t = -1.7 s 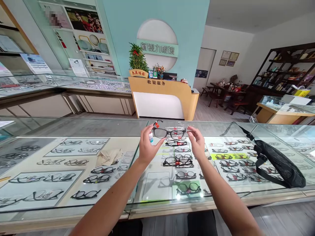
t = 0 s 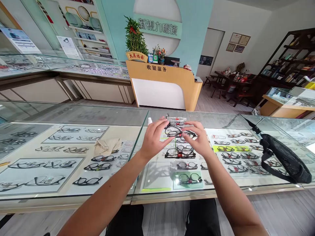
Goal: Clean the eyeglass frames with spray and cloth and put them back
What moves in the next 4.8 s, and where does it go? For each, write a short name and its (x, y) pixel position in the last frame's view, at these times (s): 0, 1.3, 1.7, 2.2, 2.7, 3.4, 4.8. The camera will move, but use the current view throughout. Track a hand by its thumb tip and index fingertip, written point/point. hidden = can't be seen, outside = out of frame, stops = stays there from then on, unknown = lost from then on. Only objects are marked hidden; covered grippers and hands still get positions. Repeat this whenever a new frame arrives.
black rectangular eyeglasses: (179, 132) (179, 128) (174, 129) (182, 141) (184, 143) (179, 144) (179, 144)
left hand: (174, 136)/(170, 122) (179, 138)/(179, 135) (172, 130)/(171, 130) (177, 137)/(177, 138) (180, 142)/(178, 145) (174, 133)/(174, 131) (176, 133)/(171, 136)
right hand: (183, 134)/(181, 132) (180, 132)/(178, 132) (176, 138)/(172, 138) (193, 134)/(193, 134) (187, 136)/(191, 136) (188, 131)/(186, 130) (193, 124)/(192, 126)

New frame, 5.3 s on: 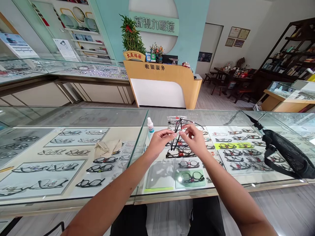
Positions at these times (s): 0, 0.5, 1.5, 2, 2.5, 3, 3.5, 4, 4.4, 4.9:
black round eyeglasses with red tag: (177, 133) (178, 134) (162, 121) (176, 128) (179, 129) (187, 125) (191, 123) (188, 124) (177, 132) (175, 134)
small white spray bottle: (151, 125) (151, 125) (151, 125) (151, 125) (151, 125) (151, 125) (151, 124) (154, 130) (162, 135) (166, 135)
left hand: (179, 134)/(175, 136) (179, 134)/(176, 136) (164, 122)/(162, 123) (177, 133)/(175, 132) (173, 131)/(171, 128) (147, 120)/(148, 122) (156, 126)/(153, 124) (148, 116)/(156, 134) (164, 123)/(164, 140) (167, 125)/(166, 141)
right hand: (180, 132)/(182, 129) (182, 133)/(183, 123) (186, 128)/(192, 123) (173, 140)/(173, 127) (176, 137)/(174, 128) (184, 128)/(183, 126) (189, 125)/(185, 124) (188, 127)/(182, 128) (178, 135)/(171, 139) (178, 136)/(170, 141)

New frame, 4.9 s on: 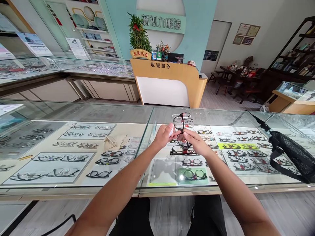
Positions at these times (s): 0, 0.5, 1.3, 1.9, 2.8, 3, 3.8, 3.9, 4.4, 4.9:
black round eyeglasses with red tag: (181, 130) (187, 124) (195, 120) (196, 121) (195, 122) (195, 122) (196, 121) (193, 122) (195, 121) (187, 127)
small white spray bottle: (171, 131) (178, 133) (157, 122) stops
beige cleaning cloth: (116, 143) (116, 143) (116, 143) (116, 143) (104, 143) (114, 135) (177, 118) (176, 117) (176, 127) (174, 121)
left hand: (173, 122)/(171, 138) (181, 128)/(175, 143) (161, 122)/(159, 121) (147, 118)/(142, 113) (108, 134)/(101, 135) (111, 126)/(104, 124) (177, 119)/(175, 115) (177, 118)/(175, 116) (177, 124)/(176, 120) (172, 116)/(173, 115)
right hand: (183, 132)/(174, 137) (189, 126)/(180, 128) (197, 121)/(189, 121) (198, 121)/(190, 121) (196, 123)/(188, 124) (196, 124)/(187, 124) (197, 121)/(188, 125) (195, 123)/(187, 127) (197, 122)/(189, 125) (187, 128)/(182, 133)

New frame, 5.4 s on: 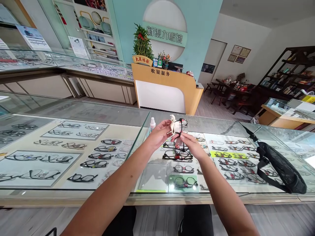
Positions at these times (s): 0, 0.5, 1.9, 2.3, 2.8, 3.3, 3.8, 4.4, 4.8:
black round eyeglasses with red tag: (179, 134) (179, 135) (187, 104) (185, 102) (180, 106) (177, 104) (177, 104) (185, 97) (188, 94)
beige cleaning cloth: (175, 127) (176, 126) (176, 93) (172, 93) (172, 96) (170, 93) (170, 95) (171, 97) (171, 101)
left hand: (174, 127)/(172, 123) (179, 127)/(179, 130) (185, 97)/(180, 92) (183, 94)/(176, 92) (180, 90)/(176, 95) (178, 90)/(174, 95) (180, 93)/(176, 95) (167, 88)/(175, 91) (170, 99)/(177, 93)
right hand: (180, 135)/(172, 140) (179, 136)/(172, 143) (184, 104)/(178, 115) (183, 102)/(178, 111) (179, 107)/(175, 116) (173, 104)/(170, 113) (176, 103)/(171, 112) (185, 96)/(179, 101) (190, 92)/(181, 96)

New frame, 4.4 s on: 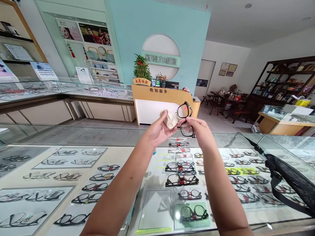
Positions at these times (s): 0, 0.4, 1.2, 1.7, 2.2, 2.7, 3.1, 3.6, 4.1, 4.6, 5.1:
black round eyeglasses with red tag: (186, 119) (188, 117) (190, 117) (182, 126) (190, 132) (185, 127) (191, 120) (189, 116) (193, 122) (191, 120) (180, 124)
beige cleaning cloth: (172, 119) (172, 122) (172, 124) (173, 133) (173, 134) (173, 136) (172, 125) (172, 119) (177, 133) (175, 129) (174, 117)
left hand: (167, 111)/(175, 113) (171, 122)/(177, 115) (167, 117)/(178, 117) (174, 121)/(179, 128) unknown
right hand: (186, 118)/(179, 123) (190, 115)/(181, 119) (193, 115)/(184, 120) (184, 124)/(177, 132) (192, 129)/(185, 140) (184, 125)/(179, 133) (192, 118)/(185, 124) (193, 114)/(184, 123) (195, 121)/(187, 127) (192, 119)/(185, 124) (178, 122)/(173, 129)

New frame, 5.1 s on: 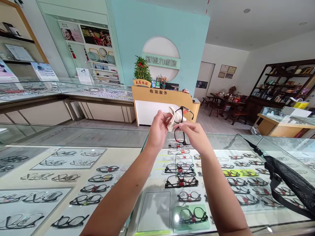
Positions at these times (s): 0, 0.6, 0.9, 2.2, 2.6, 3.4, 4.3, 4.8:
black round eyeglasses with red tag: (180, 125) (178, 127) (179, 128) (181, 128) (178, 128) (183, 118) stops
beige cleaning cloth: (174, 118) (173, 122) (173, 123) (173, 123) (171, 122) (178, 129) (177, 127) (180, 129)
left hand: (167, 109)/(170, 117) (175, 119)/(174, 122) (176, 121)/(175, 122) (181, 125)/(179, 120) (172, 112)/(176, 119) (183, 120)/(183, 129) (186, 122)/(182, 127) (191, 132)/(186, 127)
right hand: (178, 124)/(173, 131) (175, 127)/(178, 138) (177, 127)/(173, 134) (179, 128)/(174, 135) (177, 128)/(171, 134) (183, 117)/(175, 121) (185, 117)/(173, 119) (187, 117)/(177, 119)

